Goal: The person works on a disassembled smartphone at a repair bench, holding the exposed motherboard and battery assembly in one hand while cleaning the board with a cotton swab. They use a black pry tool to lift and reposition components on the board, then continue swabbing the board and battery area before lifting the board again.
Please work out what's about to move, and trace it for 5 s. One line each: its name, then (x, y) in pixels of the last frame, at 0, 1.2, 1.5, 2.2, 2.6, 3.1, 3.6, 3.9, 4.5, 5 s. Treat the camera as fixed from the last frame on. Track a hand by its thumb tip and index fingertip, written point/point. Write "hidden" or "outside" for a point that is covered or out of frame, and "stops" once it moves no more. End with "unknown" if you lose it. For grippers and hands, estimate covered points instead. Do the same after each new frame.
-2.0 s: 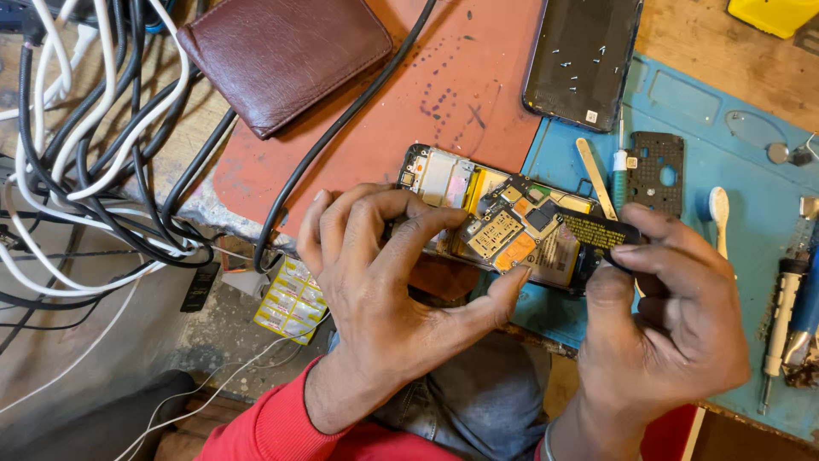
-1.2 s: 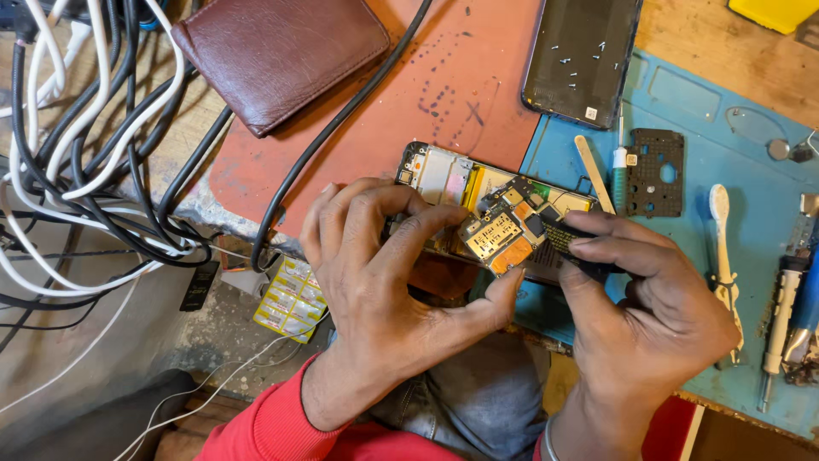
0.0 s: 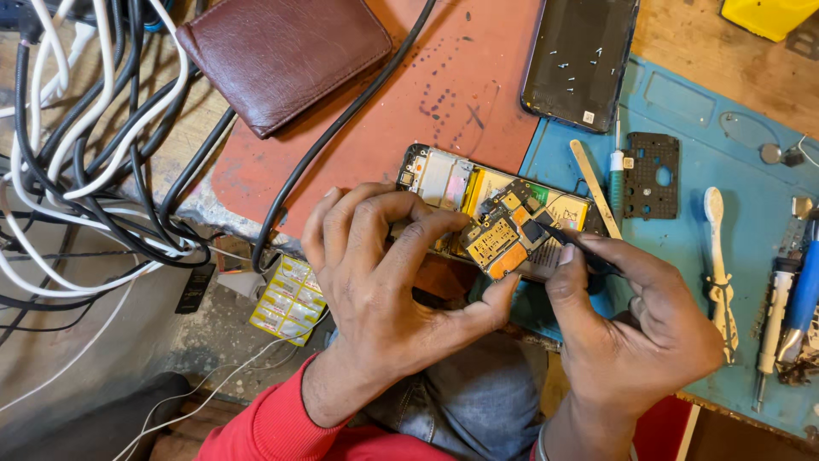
flat black pry tool: (582, 248) (570, 263) (554, 264) (553, 266) (553, 266) (579, 252) (620, 261) (606, 225) stops
white toothbrush with blue bristles: (719, 271) (719, 271) (719, 271) (719, 271) (719, 271) (719, 271) (719, 271) (719, 271) (633, 285) (569, 326)
right hand: (572, 247)/(605, 239) (556, 255)/(579, 248) (541, 273)/(569, 255) (539, 272)/(566, 256) (540, 271)/(568, 257) (575, 257)/(600, 243) (605, 261)/(650, 244) (666, 282)/(745, 270) (638, 311)/(652, 278) (587, 330)/(584, 290)

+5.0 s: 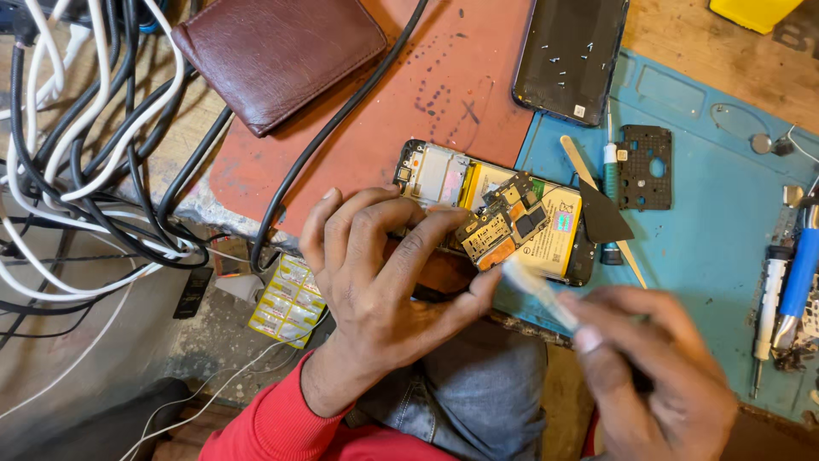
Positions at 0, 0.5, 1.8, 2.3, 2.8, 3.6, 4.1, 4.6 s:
flat black pry tool: (601, 215) (601, 215) (601, 215) (603, 218) (554, 255) (551, 248) (545, 250) (573, 229)
white toothbrush with blue bristles: (567, 319) (581, 273) (734, 271) (691, 250) stops
left hand: (491, 265)/(455, 214) (488, 264)/(452, 215) (487, 258)/(449, 216) (491, 259)/(448, 215) (491, 262)/(450, 210) (513, 281)/(477, 174) (510, 280)/(485, 182) (505, 264)/(490, 182)
right hand: (585, 323)/(581, 283) (589, 311)/(597, 277) (726, 317)/(734, 286) (591, 262)/(636, 229) (563, 280)/(594, 256) (555, 268)/(574, 258) (550, 267)/(569, 247) (564, 230)/(588, 214)

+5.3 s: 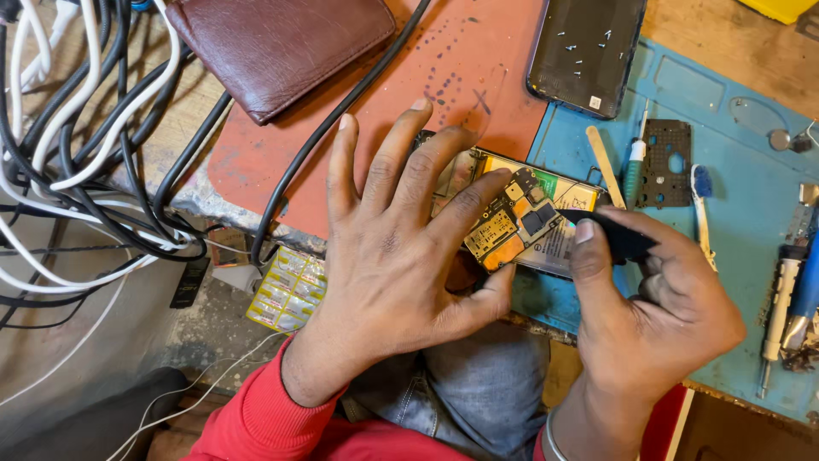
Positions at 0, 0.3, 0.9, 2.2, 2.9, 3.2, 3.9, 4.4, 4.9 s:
smartphone motherboard: (511, 220) (512, 224) (514, 229) (517, 230) (517, 230) (517, 231) (513, 235) stops
flat black pry tool: (614, 237) (605, 237) (583, 251) (588, 247) (589, 249) (606, 242) (596, 240) stops
left hand: (508, 267)/(501, 175) (513, 269)/(488, 182) (526, 275)/(493, 191) (526, 275)/(494, 190) (524, 276)/(495, 192) (524, 276)/(493, 195) (538, 297)/(498, 176) (531, 299)/(517, 172) (533, 301)/(511, 176)
right hand: (591, 223)/(619, 208) (591, 238)/(615, 220) (570, 257)/(590, 242) (575, 251)/(599, 228) (573, 247)/(598, 230) (584, 232)/(626, 213) (586, 223)/(614, 207) (585, 222)/(613, 202) (585, 223)/(614, 200)

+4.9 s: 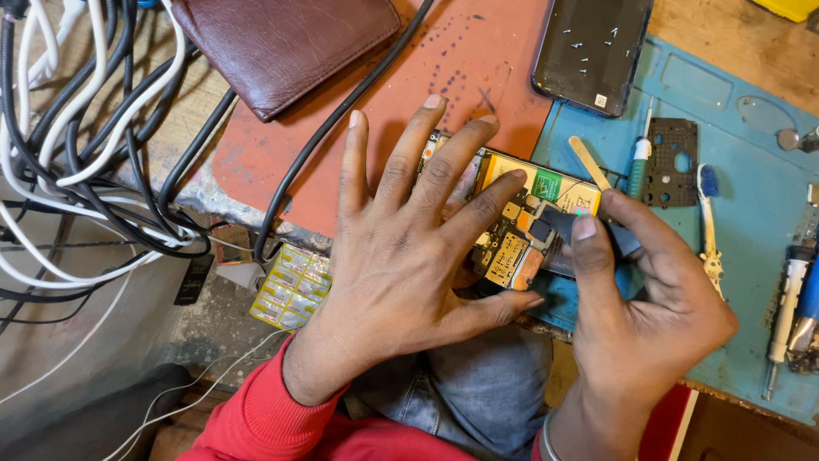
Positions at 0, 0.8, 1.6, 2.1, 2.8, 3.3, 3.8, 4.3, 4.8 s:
flat black pry tool: (599, 236) (583, 244) (705, 260) (658, 221) stops
white toothbrush with blue bristles: (709, 248) (709, 248) (709, 248) (708, 256) (725, 261) (597, 275) (603, 241) (578, 265) (603, 239)
right hand: (589, 222)/(619, 199) (579, 232)/(616, 204) (689, 269)/(732, 257) (711, 282)/(730, 275) (712, 267)/(741, 264) (594, 289)/(601, 264) (606, 260)/(610, 226) (577, 274)/(581, 241) (592, 259)/(600, 227)

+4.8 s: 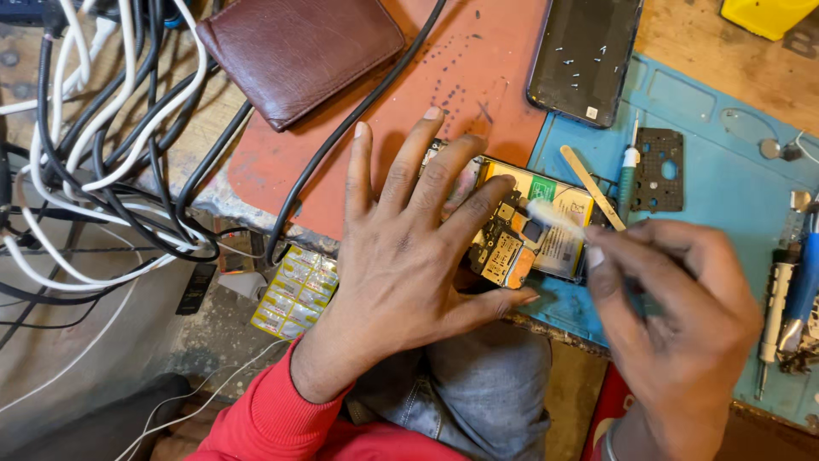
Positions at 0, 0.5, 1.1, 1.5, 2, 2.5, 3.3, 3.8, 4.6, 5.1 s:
white toothbrush with blue bristles: (595, 239) (614, 232) (582, 258) (610, 242) (577, 264) (598, 242) (584, 262) (595, 241) (571, 169) (638, 248)
left hand: (534, 296)/(500, 180) (533, 299)/(496, 182) (529, 297)/(496, 181) (527, 298)/(493, 179) (522, 297)/(490, 180) (522, 295)/(486, 181) (523, 294)/(491, 180) (525, 297)/(490, 179) (517, 296)/(491, 182) (524, 295)/(493, 182)
right hand: (589, 265)/(595, 233) (607, 257)/(619, 240) (595, 260)/(608, 242) (602, 257)/(612, 241) (581, 267)/(592, 241) (594, 259)/(607, 238) (572, 275)/(582, 248) (597, 262)/(610, 240) (554, 207)/(563, 183) (622, 270)/(641, 247)

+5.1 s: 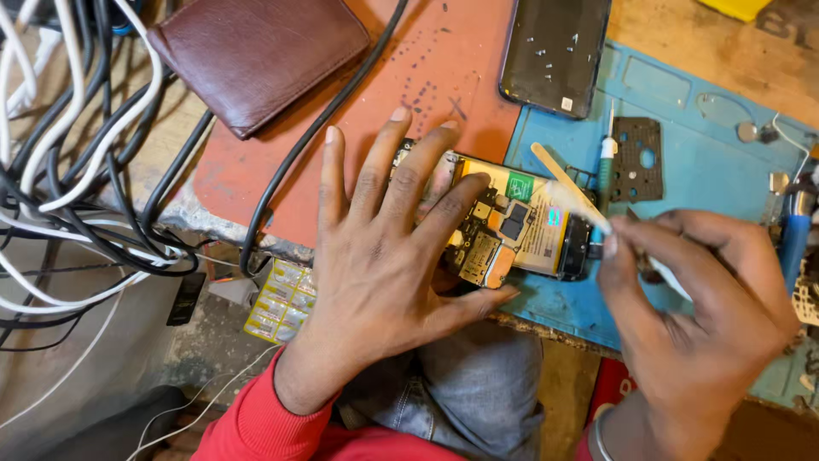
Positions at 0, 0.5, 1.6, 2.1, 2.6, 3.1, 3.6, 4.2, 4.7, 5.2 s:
smartphone motherboard: (488, 238) (489, 235) (491, 228) (483, 218) (481, 230) (493, 235) (496, 231) (492, 231) (486, 232) (483, 231)
white toothbrush with blue bristles: (618, 239) (629, 260) (755, 234) (733, 228) (564, 256) (535, 277) (543, 270) (519, 278) (512, 279) (510, 258)
left hand: (511, 290)/(474, 178) (512, 289)/(474, 180) (535, 289)/(469, 175) (525, 273)/(461, 175) (511, 280)/(461, 180) (529, 266)/(466, 181) (527, 266)/(467, 181) (519, 276)/(465, 181) (519, 275)/(462, 179) (512, 269)/(463, 180)
right hand: (608, 259)/(625, 236) (601, 263)/(616, 230) (750, 258)/(775, 238) (726, 256)/(741, 236) (567, 267)/(575, 234) (537, 302)/(548, 261) (545, 308)/(545, 259) (514, 320)/(521, 263) (502, 308)/(520, 250) (502, 298)/(523, 244)

